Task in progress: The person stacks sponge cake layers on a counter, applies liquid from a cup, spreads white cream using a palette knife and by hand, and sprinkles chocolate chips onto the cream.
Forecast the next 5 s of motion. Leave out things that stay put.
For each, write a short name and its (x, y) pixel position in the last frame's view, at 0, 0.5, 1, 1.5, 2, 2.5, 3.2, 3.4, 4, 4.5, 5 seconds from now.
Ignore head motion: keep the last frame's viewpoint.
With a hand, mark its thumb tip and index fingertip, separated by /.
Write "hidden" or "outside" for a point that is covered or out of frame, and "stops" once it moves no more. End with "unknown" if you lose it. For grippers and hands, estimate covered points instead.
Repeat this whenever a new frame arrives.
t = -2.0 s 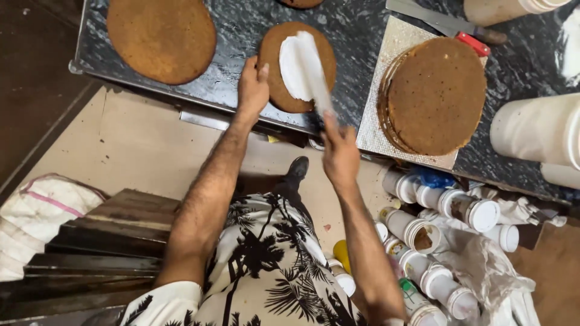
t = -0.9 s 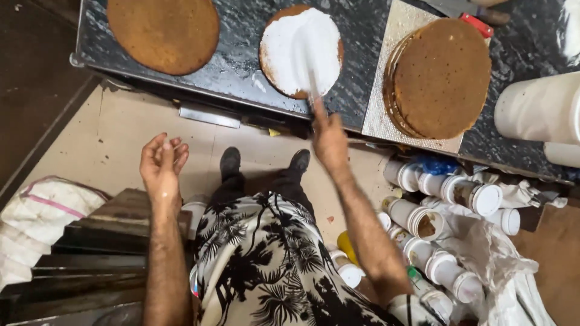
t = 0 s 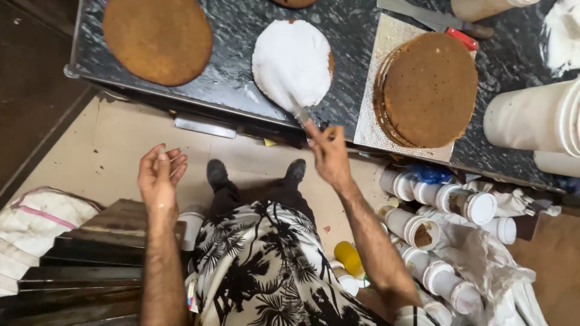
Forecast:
palette knife with blue handle: (298, 109) (290, 89) (214, 42) (187, 87) (191, 52) (237, 36) (206, 103) (253, 106) (329, 97) (385, 101) (330, 135)
left hand: (163, 154)/(164, 146) (152, 154)/(158, 148) (130, 170)/(138, 160) (117, 187)/(128, 177) (118, 193)/(131, 182) (108, 195)/(122, 183) (114, 205)/(126, 192) (102, 236)/(115, 223) (145, 194)/(156, 185) stops
right hand: (313, 138)/(310, 117) (302, 126)/(300, 105) (262, 82)/(253, 53) (246, 110)/(233, 87) (244, 84)/(232, 66) (268, 76)/(263, 52) (256, 131)/(243, 112) (289, 141)/(283, 122) (331, 126)/(329, 107) (365, 127)/(371, 108) (321, 165)/(321, 145)

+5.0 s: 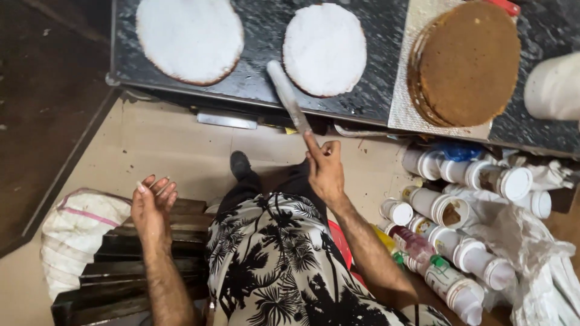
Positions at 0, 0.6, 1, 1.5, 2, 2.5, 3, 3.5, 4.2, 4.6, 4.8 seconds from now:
palette knife with blue handle: (297, 116) (323, 145) outside outside stops
handful of chocolate chips: hidden hidden hidden hidden hidden hidden hidden hidden (397, 83) outside outside
left hand: (141, 185)/(154, 178) (141, 205)/(150, 196) (139, 145)/(152, 143) (238, 132)/(243, 130) (270, 145)/(268, 140) (265, 208)/(263, 200) (282, 197)/(282, 190) (268, 177)/(270, 172) (185, 134)/(199, 131) (130, 157)/(146, 152) (129, 154)/(145, 149)
right hand: (311, 152)/(308, 131) (337, 164)/(330, 146) outside (508, 172)/(507, 170) (486, 152)/(487, 145) (463, 121)/(462, 119) (478, 109)/(470, 105) (478, 146)/(475, 139) (409, 71)/(400, 68) outside outside

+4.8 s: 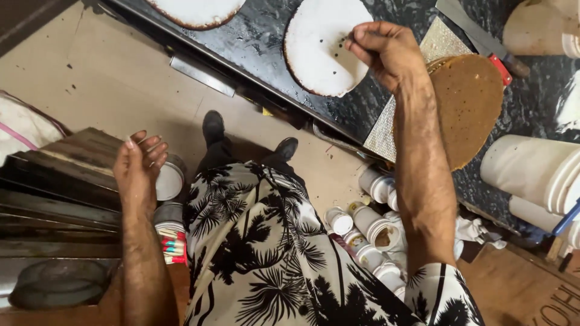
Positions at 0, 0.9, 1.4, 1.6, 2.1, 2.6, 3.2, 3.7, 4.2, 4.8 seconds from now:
handful of chocolate chips: (352, 40) (324, 36) (383, 13) (377, 46) (373, 54) (331, 70) (357, 41) outside outside outside
left hand: (127, 141)/(142, 136) (106, 153)/(122, 146) (103, 151)/(119, 144) (107, 146)/(124, 140) (110, 142)/(127, 137) (112, 148)/(129, 142) (107, 161)/(123, 153) (114, 177)/(127, 166) (117, 181)/(129, 170) (111, 191)/(128, 179)
right hand: (362, 34)/(358, 29) (335, 36)/(327, 30) (386, 7)/(384, 6) (386, 43)/(381, 38) (378, 51)/(373, 47) (339, 65)/(336, 60) (362, 36)/(359, 31) outside outside outside

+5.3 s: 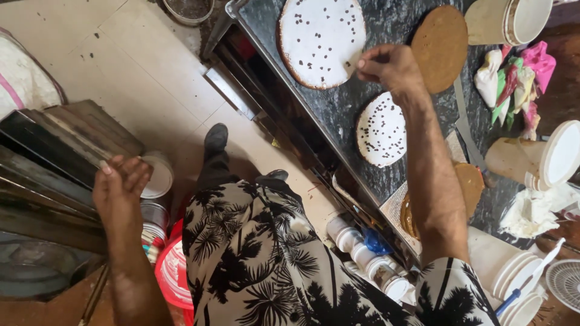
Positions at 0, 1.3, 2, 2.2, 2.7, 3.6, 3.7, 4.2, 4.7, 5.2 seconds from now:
handful of chocolate chips: (361, 67) (329, 50) hidden hidden hidden hidden hidden hidden hidden hidden
handful of chocolate chips: hidden hidden hidden hidden hidden hidden hidden (386, 228) (365, 60) (386, 60)
left hand: (104, 167)/(120, 159) (102, 171)/(119, 162) (90, 162)/(104, 149) (46, 167)/(66, 152) (195, 47)/(199, 60) (229, 121)/(223, 117) (233, 121)/(228, 117) (226, 89)/(227, 91) (100, 9)/(116, 18) outside
right hand: (362, 62)/(362, 58) (330, 42)/(324, 43) (363, 1)/outside (358, 109)/(353, 98) (366, 230)/(370, 224) (376, 193)/(376, 192) (380, 194)/(379, 193) (391, 219)/(388, 214) (371, 65)/(371, 57) (390, 59)/(389, 54)

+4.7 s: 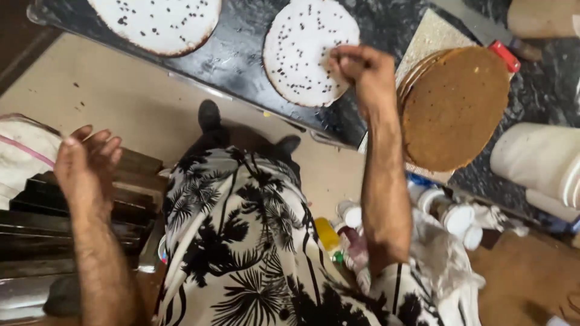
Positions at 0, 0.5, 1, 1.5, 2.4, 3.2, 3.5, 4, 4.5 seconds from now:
round sponge cake layer: (156, 14) (156, 14) (156, 14) (156, 14) (156, 14) (156, 14) (156, 14) (236, 43) (218, 43)
handful of chocolate chips: (337, 60) (369, 43) (335, 105) (262, 43) outside hidden hidden hidden hidden
left hand: (73, 136)/(93, 129) (52, 115)/(78, 111) (68, 114)/(91, 111) (54, 135)/(79, 126) (39, 155)/(68, 146) (109, 82)/(122, 73) (175, 50)/(154, 31) (187, 31)/(198, 37) (164, 36)/(179, 29)
right hand: (346, 63)/(343, 53) (374, 39)/(371, 34) (343, 107)/(340, 98) (269, 43)/(265, 32) outside (292, 9)/outside (302, 72)/(302, 63) (292, 66)/(284, 62) (260, 61)/(256, 46)

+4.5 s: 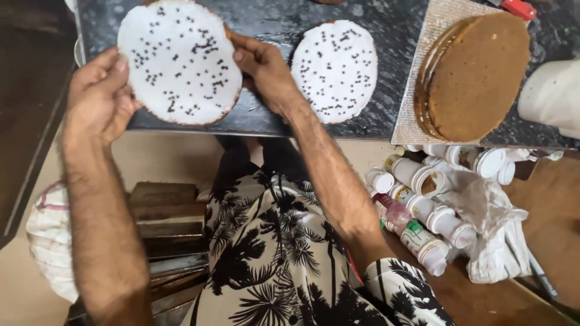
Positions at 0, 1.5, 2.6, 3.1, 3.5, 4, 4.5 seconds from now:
round sponge cake layer: (179, 62) (307, 88) (333, 106) stops
round plain sponge cake layer: outside outside outside outside (373, 22) (352, 120) (404, 169)
left hand: (123, 60)/(136, 45) (288, 114)/(262, 80) outside outside (303, 20)/outside (303, 96)/(337, 85) (403, 181)/(392, 156)
right hand: (235, 54)/(226, 35) (359, 85)/(350, 66) (387, 141)/(386, 116) (398, 70)/(399, 50) (366, 35)/outside (359, 139)/(364, 117) (420, 175)/(427, 160)

